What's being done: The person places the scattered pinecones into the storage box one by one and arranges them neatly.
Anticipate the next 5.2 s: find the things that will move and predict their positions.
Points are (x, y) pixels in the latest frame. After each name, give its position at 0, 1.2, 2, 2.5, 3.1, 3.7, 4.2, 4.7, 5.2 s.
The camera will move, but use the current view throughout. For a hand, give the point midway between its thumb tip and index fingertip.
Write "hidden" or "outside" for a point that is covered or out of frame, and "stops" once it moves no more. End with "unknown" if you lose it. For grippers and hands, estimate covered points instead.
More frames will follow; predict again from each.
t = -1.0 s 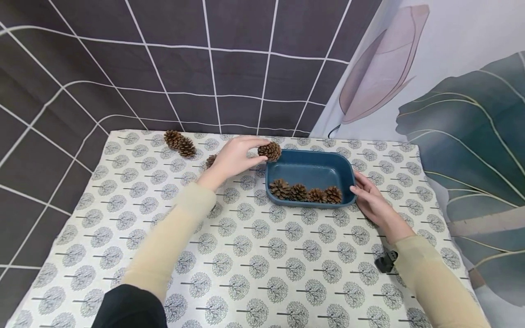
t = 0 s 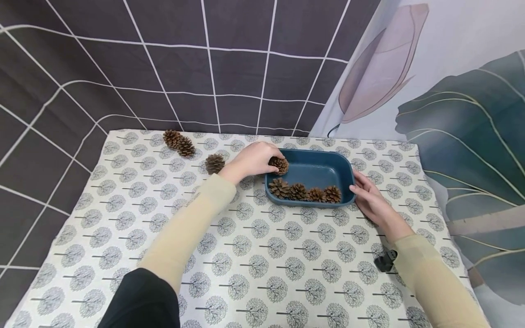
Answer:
brown pinecone: (215, 164) (215, 164) (215, 164) (215, 164) (215, 165) (214, 162) (215, 159) (215, 157) (237, 150)
left hand: (285, 164) (284, 168) (268, 157) (238, 156) (215, 164) (216, 163) (217, 158) (216, 154) (237, 150)

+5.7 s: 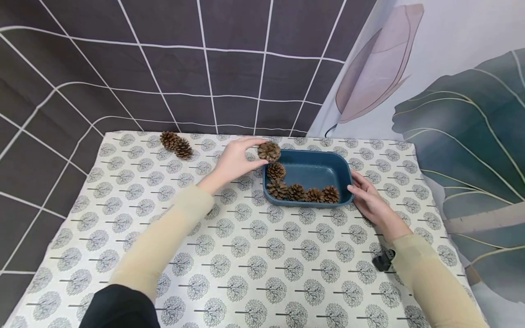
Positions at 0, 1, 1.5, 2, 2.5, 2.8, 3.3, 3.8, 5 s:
brown pinecone: (269, 152) (298, 171) (295, 175) stops
left hand: (271, 150) (304, 169) (302, 173) (301, 173) (295, 168) (283, 162) (249, 151) (209, 142) (184, 142)

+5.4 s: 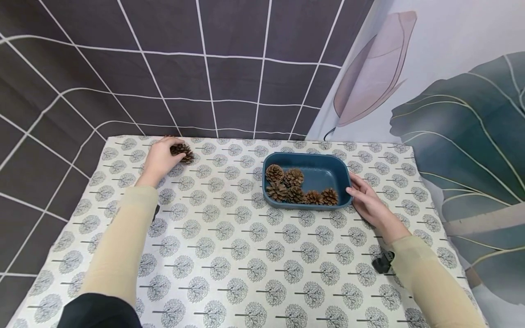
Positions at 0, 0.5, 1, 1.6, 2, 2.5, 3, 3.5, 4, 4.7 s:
brown pinecone: (184, 153) (183, 155) (191, 152) (224, 148) (251, 149) (284, 154) (307, 163) (316, 170) (315, 177) (312, 179)
left hand: (185, 147) (185, 149) (193, 146) (226, 143) (255, 143) (291, 148) (314, 157) (326, 167) (323, 175) (322, 179)

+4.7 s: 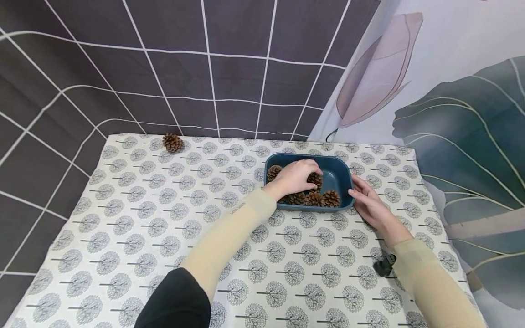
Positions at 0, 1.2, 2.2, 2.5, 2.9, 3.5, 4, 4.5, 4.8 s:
left hand: (324, 181) (308, 164) (223, 137) (202, 133) (183, 133) (171, 134) (170, 137) stops

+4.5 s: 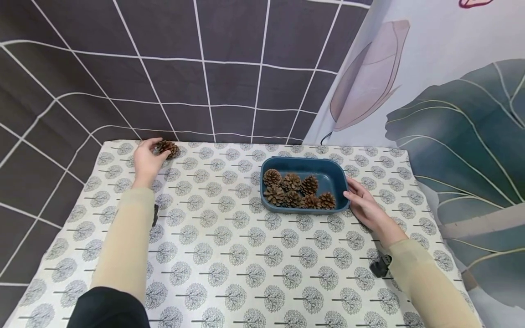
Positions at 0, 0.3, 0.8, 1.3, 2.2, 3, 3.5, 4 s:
brown pinecone: (167, 149) (167, 150) (183, 148) (213, 144) (277, 157) (323, 169) (328, 175) (330, 176)
left hand: (166, 144) (166, 145) (181, 143) (212, 139) (282, 153) (330, 166) (336, 173) (339, 174)

